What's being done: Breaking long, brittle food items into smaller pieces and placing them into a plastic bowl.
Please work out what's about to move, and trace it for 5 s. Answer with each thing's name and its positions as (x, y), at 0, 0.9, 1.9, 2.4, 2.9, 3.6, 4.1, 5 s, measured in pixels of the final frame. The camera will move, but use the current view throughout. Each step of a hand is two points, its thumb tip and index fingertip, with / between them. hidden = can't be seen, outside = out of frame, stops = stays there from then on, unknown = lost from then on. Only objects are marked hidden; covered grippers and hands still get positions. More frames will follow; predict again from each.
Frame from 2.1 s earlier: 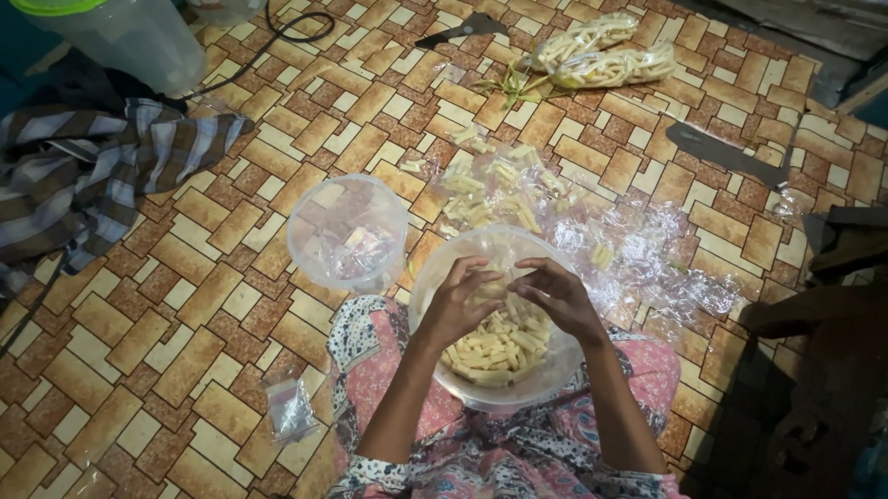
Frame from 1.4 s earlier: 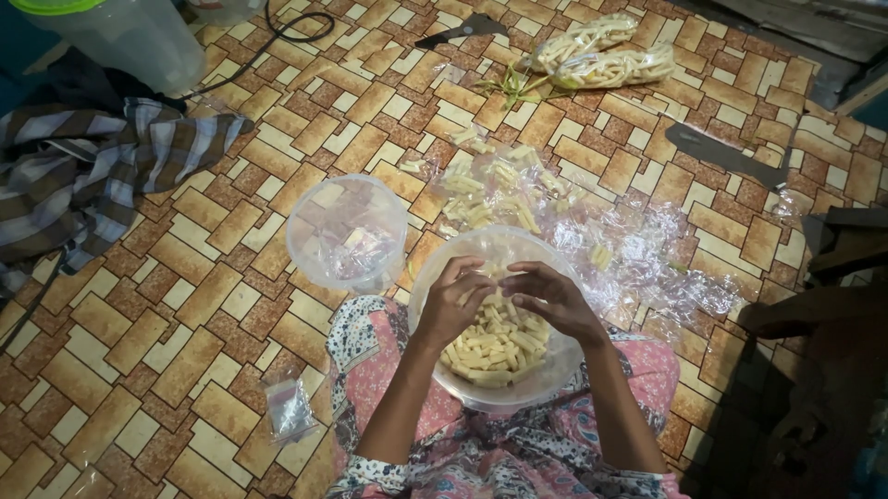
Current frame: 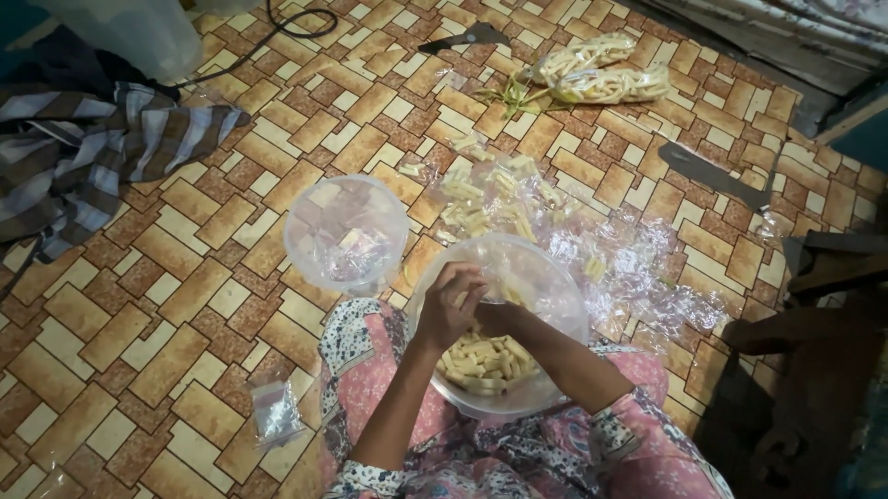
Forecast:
small clear packet of yellow snack sticks: (502, 292) (505, 293) (505, 265) (506, 266) (506, 271) (508, 274) (512, 272) (505, 278)
right hand: (470, 329)/(472, 316) (476, 332)/(477, 327) (534, 269)/(533, 261) (539, 267)/(534, 261) (531, 271)/(525, 263) (525, 278)/(523, 255) (530, 276)/(529, 251) (520, 281)/(516, 269)

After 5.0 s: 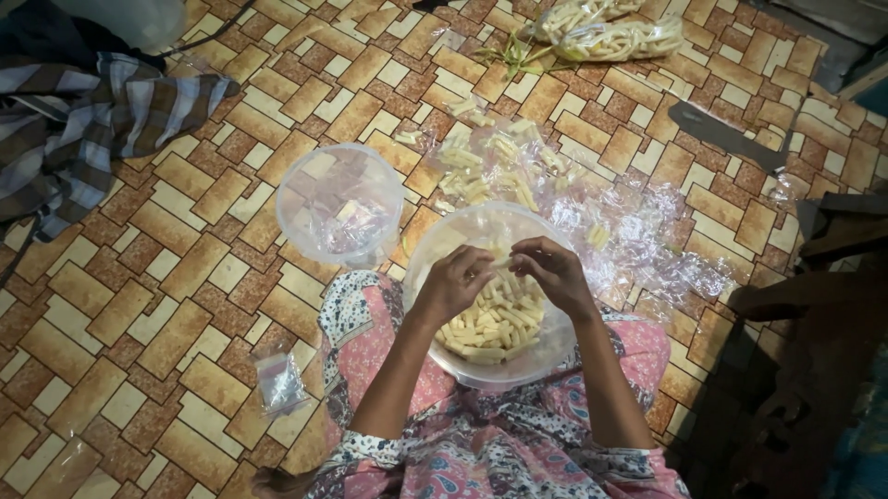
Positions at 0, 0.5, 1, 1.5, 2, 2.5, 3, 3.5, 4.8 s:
right hand: (517, 257)/(513, 244) (508, 262)/(506, 243) (501, 276)/(496, 241) (505, 267)/(501, 239) (505, 275)/(496, 249) (502, 279)/(496, 250) (504, 277)/(499, 251) (503, 279)/(496, 255) (503, 271)/(501, 264)

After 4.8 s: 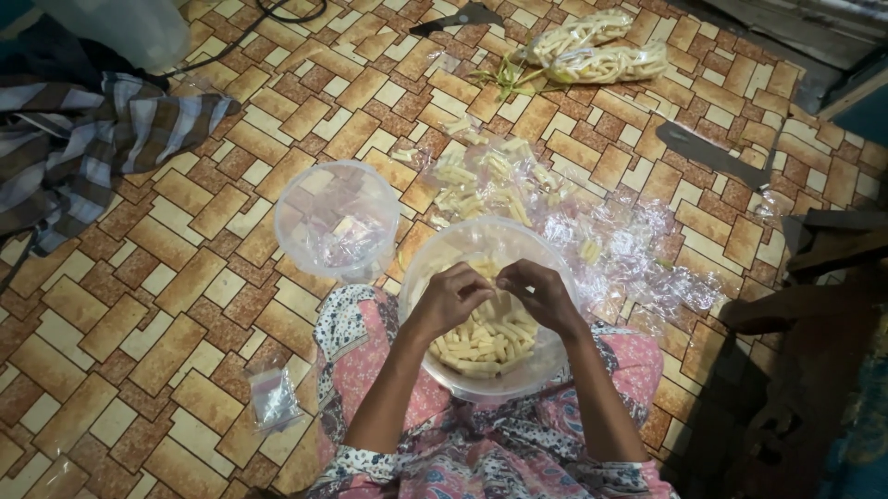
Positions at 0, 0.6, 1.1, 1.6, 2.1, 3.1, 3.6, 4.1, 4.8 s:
left hand: (491, 294)/(490, 288) (491, 298)/(490, 292) (487, 291)/(487, 286) (485, 291)/(486, 285) (483, 296)/(479, 294) (485, 292)/(479, 292) (483, 285)/(478, 286) (480, 280)/(476, 281) (470, 270)/(468, 272)

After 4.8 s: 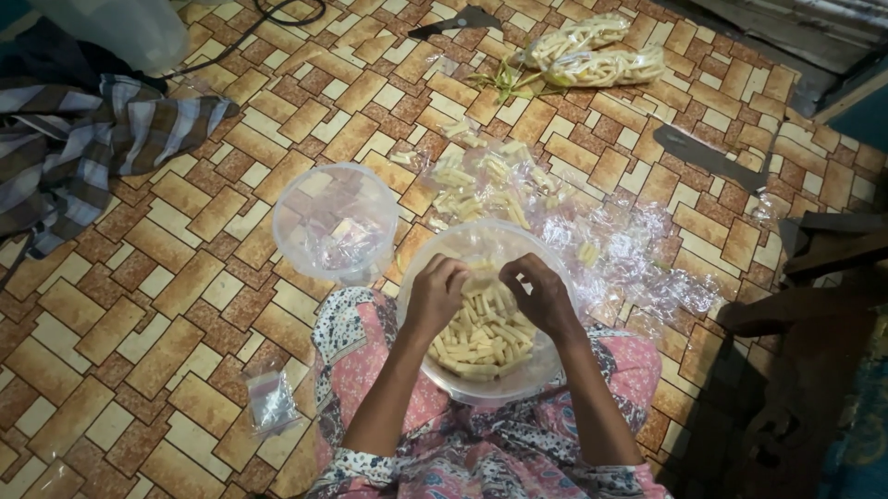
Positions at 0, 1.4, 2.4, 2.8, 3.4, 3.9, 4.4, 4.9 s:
small clear packet of yellow snack sticks: (481, 273) (480, 273) (572, 221) stops
left hand: (468, 272)/(466, 274) (457, 267)/(461, 260) stops
right hand: (504, 282)/(501, 279) (509, 278)/(506, 276) (631, 234)/(647, 215) (483, 273)/(478, 262) (472, 316)/(466, 294) (476, 312)/(468, 301) (475, 304)/(471, 297) (465, 303)/(467, 297)

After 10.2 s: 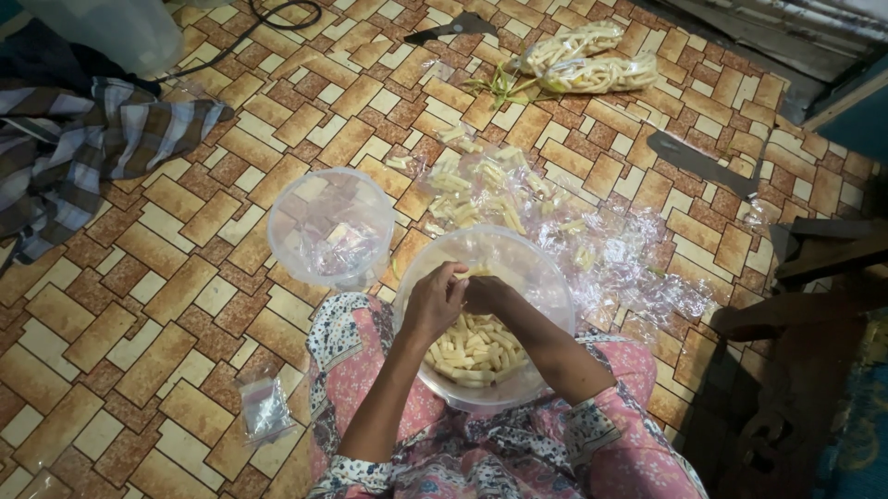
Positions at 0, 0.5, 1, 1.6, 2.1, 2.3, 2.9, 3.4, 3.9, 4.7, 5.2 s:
small empty clear plastic bag: hidden hidden hidden hidden hidden hidden hidden hidden (585, 283) (499, 281) (491, 281)
left hand: (465, 282)/(466, 270) (466, 282)/(465, 269) (466, 282)/(465, 270) (467, 282)/(466, 269) (375, 254)/(376, 243) (303, 252)/(300, 243) (484, 283)/(488, 276) (482, 285)/(483, 279) (482, 287)/(484, 283) (499, 293)/(487, 267) (483, 280)/(487, 264)
right hand: (458, 309)/(458, 305) (459, 310)/(462, 303) (457, 309)/(461, 300) (457, 309)/(460, 301) (483, 295)/(478, 282) (499, 292)/(491, 284) (574, 267)/(577, 252) (551, 287)/(549, 284) (581, 298)/(580, 293) (513, 276)/(508, 275) (497, 291)/(501, 266)

